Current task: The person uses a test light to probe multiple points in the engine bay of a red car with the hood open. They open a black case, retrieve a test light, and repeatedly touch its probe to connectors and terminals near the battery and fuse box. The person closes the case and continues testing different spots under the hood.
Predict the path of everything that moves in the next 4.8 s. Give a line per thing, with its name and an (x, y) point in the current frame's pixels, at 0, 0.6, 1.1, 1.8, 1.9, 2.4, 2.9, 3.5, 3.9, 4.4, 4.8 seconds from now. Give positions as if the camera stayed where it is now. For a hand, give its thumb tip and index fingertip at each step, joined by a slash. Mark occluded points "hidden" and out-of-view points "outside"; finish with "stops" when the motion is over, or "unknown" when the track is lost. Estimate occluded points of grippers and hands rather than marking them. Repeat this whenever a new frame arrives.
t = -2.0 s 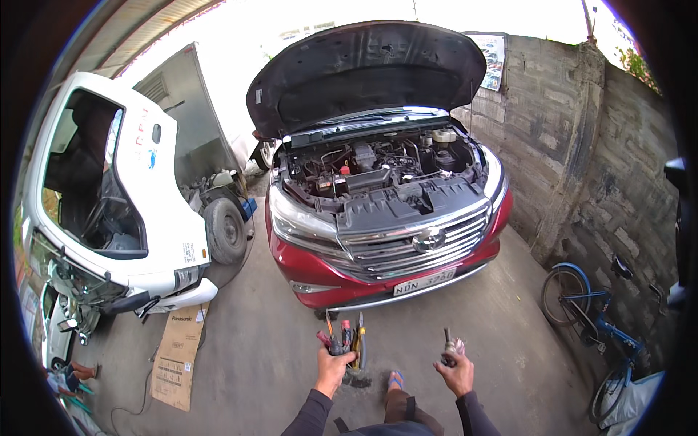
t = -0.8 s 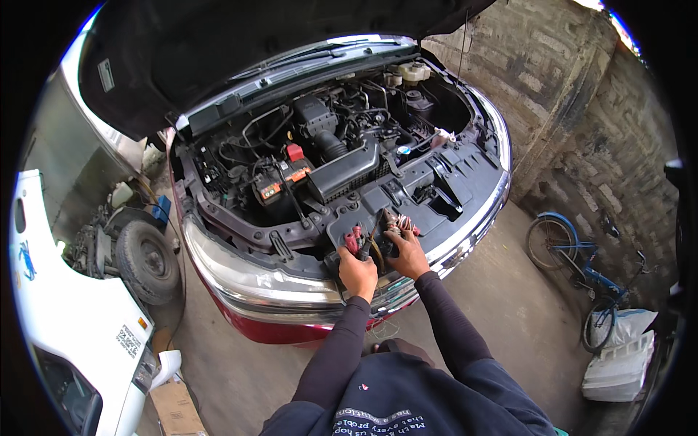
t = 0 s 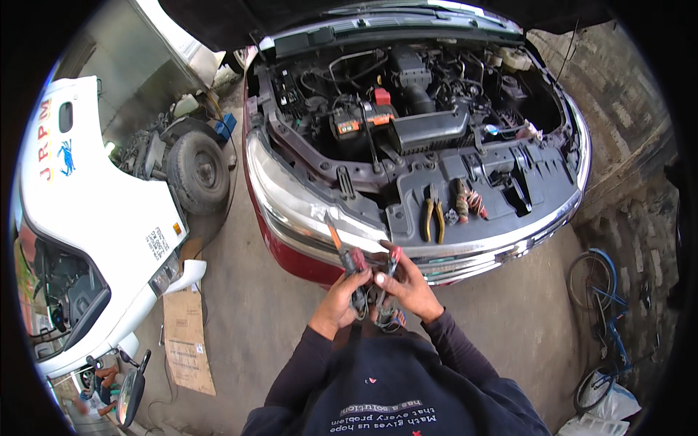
test light probe with orange tip: (347, 263) (277, 256) (262, 169) (322, 139) (323, 140) (313, 116) (306, 106) (297, 116) (305, 116) (283, 95) (288, 117)
red alligator clamp: (390, 263) (303, 268) (312, 168) (325, 212) (294, 193) (263, 215) (286, 198) (306, 165) (303, 137) (297, 136) (299, 152)
left hand: (365, 271)/(380, 269) (287, 279)/(302, 275) (272, 179)/(285, 180) (319, 138)/(331, 148) (320, 145)/(330, 144) (313, 103)/(320, 127) (303, 96)/(322, 110) (296, 103)/(314, 116) (306, 105)/(313, 116) (284, 87)/(291, 94) (289, 103)/(297, 123)
right hand: (377, 279)/(381, 247) (318, 287)/(303, 254) (318, 173)/(320, 158) (282, 188)/(314, 172) (248, 171)/(280, 159) (239, 193)/(264, 190) (266, 177)/(287, 175) (299, 159)/(309, 147) (281, 167)/(292, 144) (298, 169)/(322, 138) (297, 169)/(278, 134)

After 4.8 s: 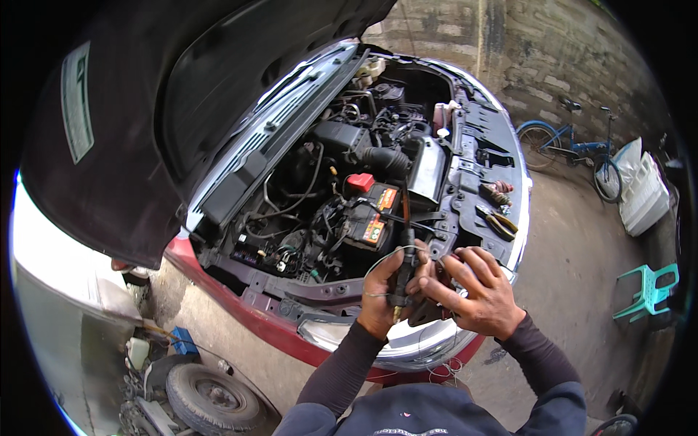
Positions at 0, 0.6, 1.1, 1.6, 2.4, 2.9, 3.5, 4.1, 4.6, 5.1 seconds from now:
test light probe with orange tip: (407, 259) (290, 283) (282, 318) (254, 359) (277, 349) (299, 301) (335, 250) (319, 243) stops
red alligator clamp: (441, 279) (558, 289) (595, 260) (404, 212) (368, 218) (349, 221) stops
left hand: (394, 244)/(421, 256) (285, 276)/(290, 267) (289, 313)/(280, 307) (239, 368)/(262, 350) (273, 351)/(291, 343) (292, 289)/(303, 290) (240, 262)/(230, 257) (244, 266)/(232, 258) stops
right hand: (443, 295)/(417, 284) (574, 322)/(547, 259) (611, 273)/(601, 235) (399, 228)/(406, 224) (354, 231)/(364, 222) (314, 282)/(278, 276) (312, 257)/(313, 250) (305, 260)/(305, 253) stops

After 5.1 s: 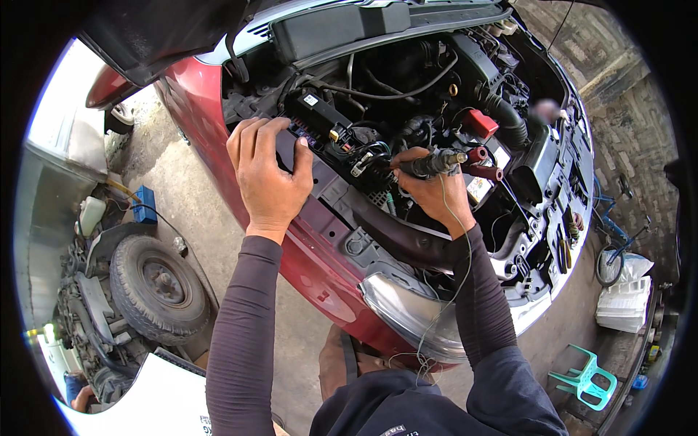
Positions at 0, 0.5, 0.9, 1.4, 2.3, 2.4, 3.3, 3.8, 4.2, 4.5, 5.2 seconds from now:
test light probe with orange tip: (430, 165) (428, 166) (430, 168) (389, 103) (386, 101) (386, 100) (376, 100) (388, 103) (388, 103) (386, 102) (324, 104)
left hand: (298, 144)/(287, 122) (298, 144)/(288, 123) (296, 144)/(288, 123) (291, 147)/(283, 125) (284, 145)/(275, 126) (284, 146)/(275, 126) (286, 145)/(277, 125) (287, 147)/(278, 127) (290, 145)/(280, 127) (283, 147)/(271, 129) (284, 146)/(277, 125)
right hand: (398, 173)/(396, 165) (396, 174)/(394, 165) (395, 173)/(394, 165) (364, 129)/(371, 121) (364, 136)/(369, 123) (365, 136)/(370, 124) (364, 136)/(368, 125) (366, 137)/(375, 126) (366, 138)/(373, 128) (363, 138)/(371, 131) (335, 140)/(337, 116)

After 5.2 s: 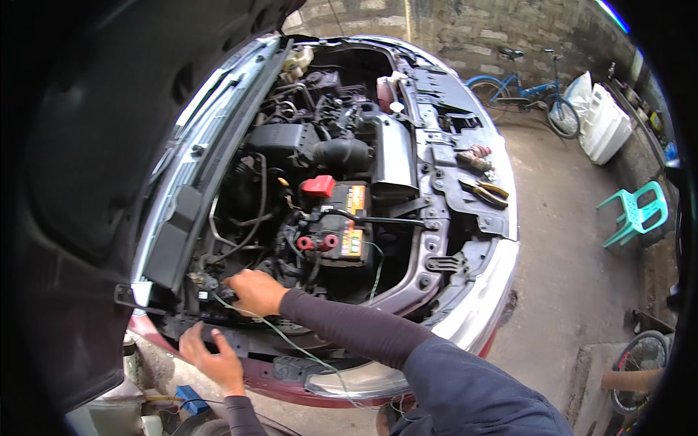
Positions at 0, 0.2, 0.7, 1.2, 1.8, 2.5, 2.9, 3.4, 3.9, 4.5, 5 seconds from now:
test light probe with orange tip: (214, 287) (224, 286) (231, 289) (221, 299) (231, 295) (215, 295) stops
black fuse box cover: (174, 237) (174, 237) (174, 237) (174, 237) (173, 235) (486, 286) (493, 319) (488, 313) (488, 319) (500, 323) (503, 328)
left hand: (214, 333)/(199, 325) (226, 318)/(207, 306) (233, 294)/(221, 288) (234, 300)/(229, 294) (242, 296)/(230, 287) (229, 296)/(218, 286) stops
right hand: (238, 302)/(229, 284) (244, 304)/(234, 285) (254, 280)/(237, 268) (201, 206)/(177, 205) (211, 197)/(175, 191) (450, 309)/(402, 296) (431, 300)/(391, 319) (425, 307)/(385, 319) (453, 337)/(419, 353) (449, 340)/(415, 351) (459, 331)/(418, 349)

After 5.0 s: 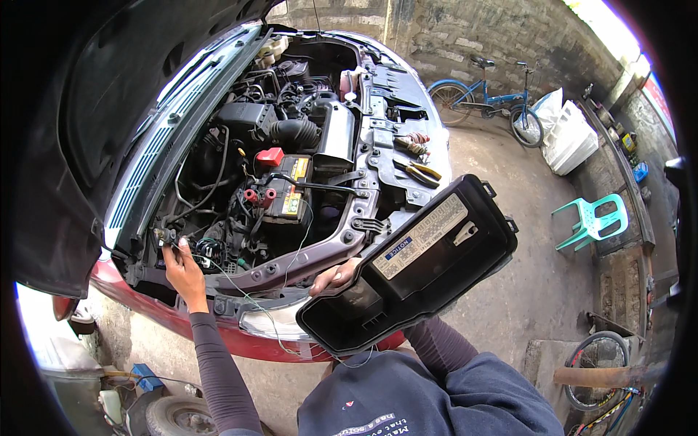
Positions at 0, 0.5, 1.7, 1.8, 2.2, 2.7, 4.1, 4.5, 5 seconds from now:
black fuse box cover: (409, 268) (402, 260) (360, 255) (356, 254) (352, 253) (350, 253) (346, 255) hidden hidden
right hand: (368, 268)/(330, 278) (370, 290)/(324, 283) (379, 319)/(330, 285) (378, 319)/(331, 284) (378, 317)/(331, 285) stops

